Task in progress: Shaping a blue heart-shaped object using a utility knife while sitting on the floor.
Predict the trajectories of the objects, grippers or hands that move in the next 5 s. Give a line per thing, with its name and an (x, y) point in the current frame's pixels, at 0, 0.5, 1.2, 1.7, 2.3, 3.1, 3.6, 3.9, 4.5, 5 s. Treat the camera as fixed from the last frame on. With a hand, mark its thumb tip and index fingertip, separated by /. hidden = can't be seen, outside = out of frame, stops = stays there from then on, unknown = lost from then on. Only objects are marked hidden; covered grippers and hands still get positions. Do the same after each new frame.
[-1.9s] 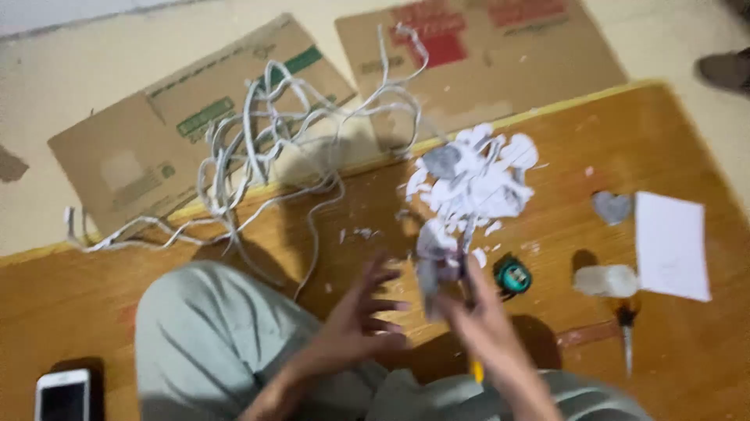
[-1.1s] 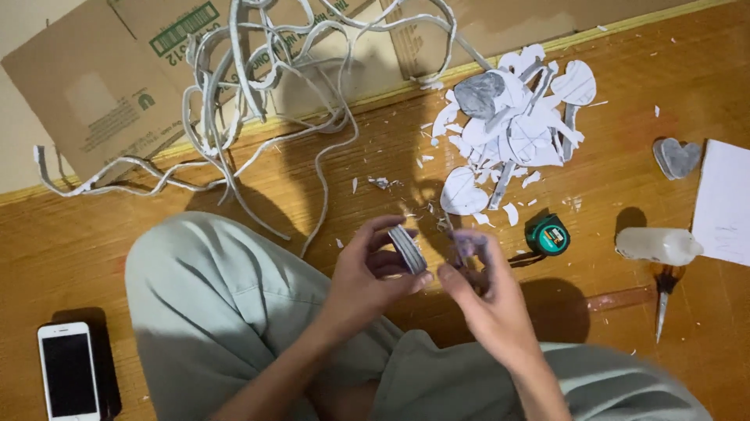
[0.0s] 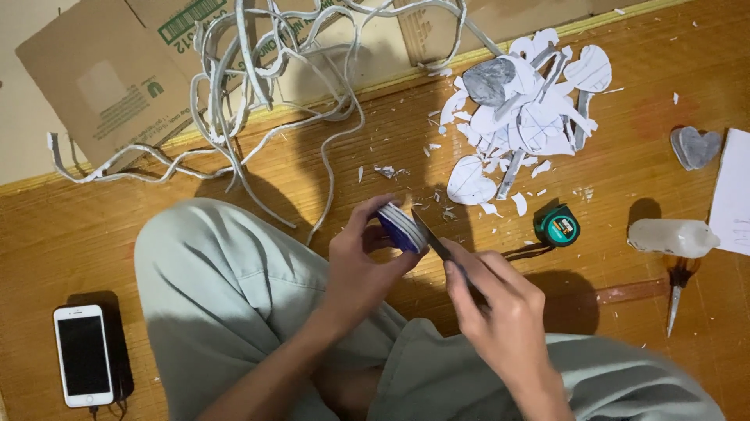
blue layered heart-shaped piece: (401, 228) (399, 227) (381, 212) (380, 211) (380, 210) (393, 218) (398, 228) (400, 231) (397, 237) (397, 240)
yellow-handled utility knife: (466, 277) (473, 285) (471, 291) (470, 291) (472, 290) (475, 290) (481, 298) (490, 302) (484, 307) (482, 312)
left hand: (419, 257)/(397, 197) (419, 253)/(389, 194) (397, 233)/(367, 177) (394, 229)/(369, 175) (386, 222)/(372, 177) (385, 229)/(386, 187) (384, 242)/(398, 194) (385, 250)/(403, 200) (384, 248)/(403, 203) (386, 254)/(403, 209)
right hand: (452, 270)/(446, 243) (458, 278)/(454, 250) (457, 286)/(448, 252) (457, 287)/(446, 252) (460, 289)/(449, 251) (468, 291)/(456, 256) (483, 311)/(460, 273) (479, 306)/(465, 270) (476, 309)/(455, 275) (473, 312)/(449, 279)

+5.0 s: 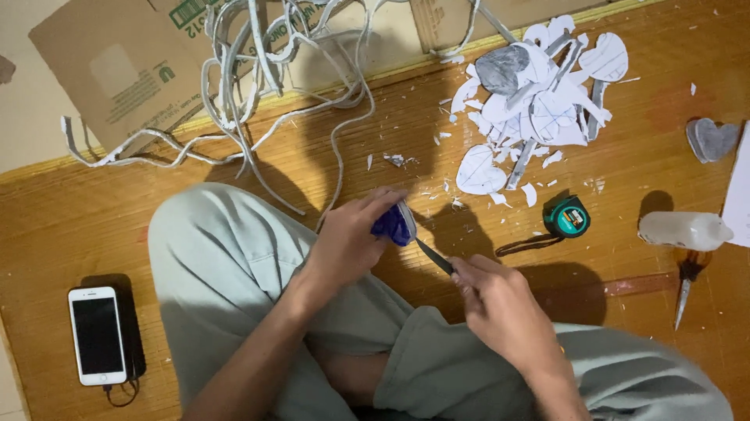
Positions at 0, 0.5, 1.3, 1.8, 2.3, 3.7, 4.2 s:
blue layered heart-shaped piece: (396, 222) (412, 205) (420, 210) (413, 204) (384, 179) (396, 204) (416, 205)
yellow-handled utility knife: (483, 292) (469, 254) (468, 258) (468, 259) (477, 261) (474, 278) (467, 260)
left hand: (386, 237)/(402, 191) (426, 239)/(411, 179) (430, 235)/(416, 175) (432, 237)/(403, 176) (409, 213)/(368, 142) (402, 233)/(399, 172) (423, 238)/(403, 175)
right hand: (474, 293)/(450, 261) (462, 246)/(447, 227) (468, 246)/(449, 232) (464, 248)/(444, 248) (466, 246)/(453, 238) (460, 273)/(454, 255) (447, 248)/(440, 240)

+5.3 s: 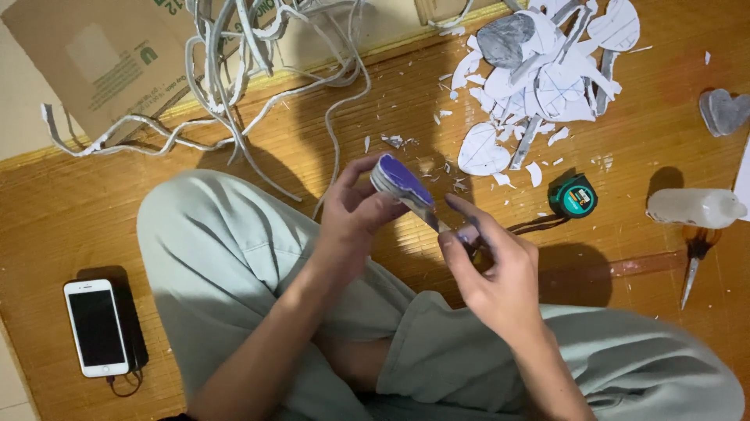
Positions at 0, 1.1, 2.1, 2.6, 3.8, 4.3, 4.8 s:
yellow-handled utility knife: (462, 241) (465, 239) (466, 241) (467, 247) (460, 284) (466, 262) (465, 270)
left hand: (390, 201)/(388, 154) (412, 209)/(367, 155) (421, 219)/(377, 163) (418, 228)/(382, 168) (411, 232)/(380, 176) (418, 231)/(382, 173) (419, 232)/(386, 179)
right hand: (448, 238)/(449, 200) (451, 228)/(453, 207) (453, 227)/(451, 218) (446, 236)/(444, 237) (440, 242)/(438, 254) (439, 238)/(444, 250) (443, 244)/(444, 259)

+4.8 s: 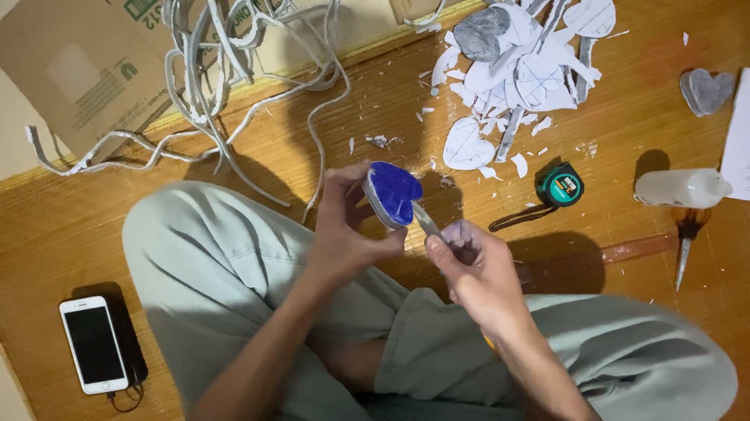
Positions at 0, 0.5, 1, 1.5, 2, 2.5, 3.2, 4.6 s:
blue layered heart-shaped piece: (393, 193) (385, 183) (390, 178) (387, 189) (389, 190) (395, 190) (389, 198) (375, 201)
yellow-handled utility knife: (455, 269) (445, 281) (443, 280) (441, 279) (438, 259) (441, 259) (436, 265) (426, 251)
left hand: (406, 233)/(368, 183) (398, 216)/(370, 160) (403, 206)/(381, 149) (417, 224)/(378, 151) (414, 220)/(368, 162) (416, 237)/(377, 164) (378, 170)/(384, 185) (374, 161)/(371, 188)
right hand: (432, 244)/(433, 259) (425, 231)/(418, 251) (423, 225)/(416, 250) (412, 237)/(427, 206) (417, 235)/(421, 195) (420, 236)/(424, 198) (415, 228)/(410, 209) (419, 247)/(413, 272)

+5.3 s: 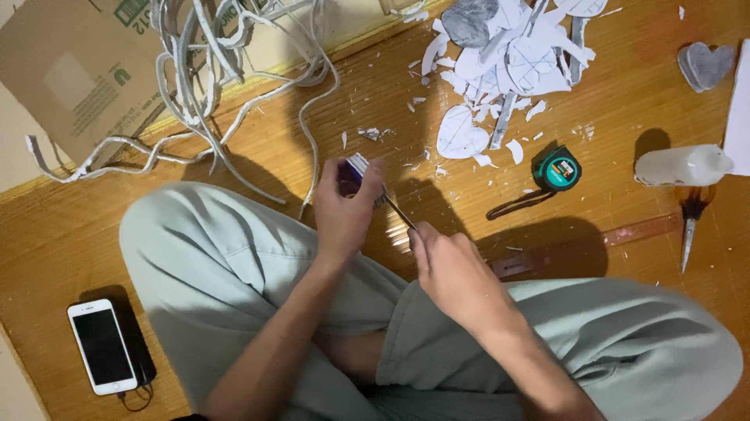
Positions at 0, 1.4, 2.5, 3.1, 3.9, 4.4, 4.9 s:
blue layered heart-shaped piece: (360, 178) (361, 188) (366, 187) (356, 175) (350, 155) stops
yellow-handled utility knife: (427, 243) (412, 244) (415, 243) (412, 242) (446, 215) (425, 223) (429, 229)
left hand: (383, 163)/(365, 171) (356, 165)/(355, 182) (368, 164)/(367, 181) (362, 163)/(367, 170) (311, 130)/(349, 149) (310, 127)/(348, 152) (311, 132)/(345, 157)
right hand: (419, 236)/(417, 261) (410, 244)/(412, 263) (411, 242)/(412, 263) (406, 234)/(409, 260) (442, 206)/(443, 228) (420, 216)/(422, 216) (421, 220)/(424, 223)

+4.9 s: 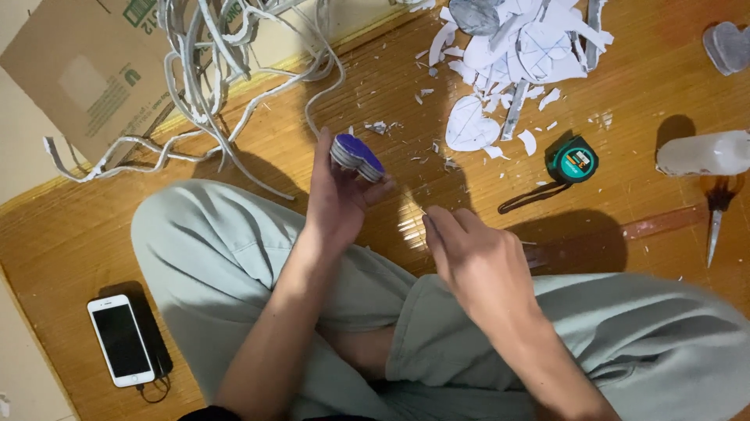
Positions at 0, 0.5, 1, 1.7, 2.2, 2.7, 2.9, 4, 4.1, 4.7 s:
blue layered heart-shaped piece: (357, 158) (359, 158) (378, 166) (409, 177) (387, 197) (381, 206) (390, 207) (387, 207) (383, 204) (380, 207)
yellow-handled utility knife: (438, 228) (436, 225) (436, 227) (445, 224) (459, 237) (451, 244) (456, 245) (458, 254) (454, 249) (462, 242)
left hand: (319, 131)/(354, 155) (321, 129)/(358, 153) (346, 131)/(376, 155) (388, 168)/(402, 137) (349, 151)/(407, 175) (359, 180)/(392, 195) (361, 180)/(406, 195) (356, 180)/(393, 196) (346, 183)/(391, 199) (351, 165)/(396, 184)
right hand: (429, 220)/(434, 222) (433, 219)/(434, 225) (433, 215)/(432, 218) (405, 211)/(425, 219) (375, 230)/(421, 225) (376, 228)/(416, 242) (381, 231)/(422, 238) (395, 228)/(418, 241) (390, 224)/(412, 236) (371, 231)/(415, 231)

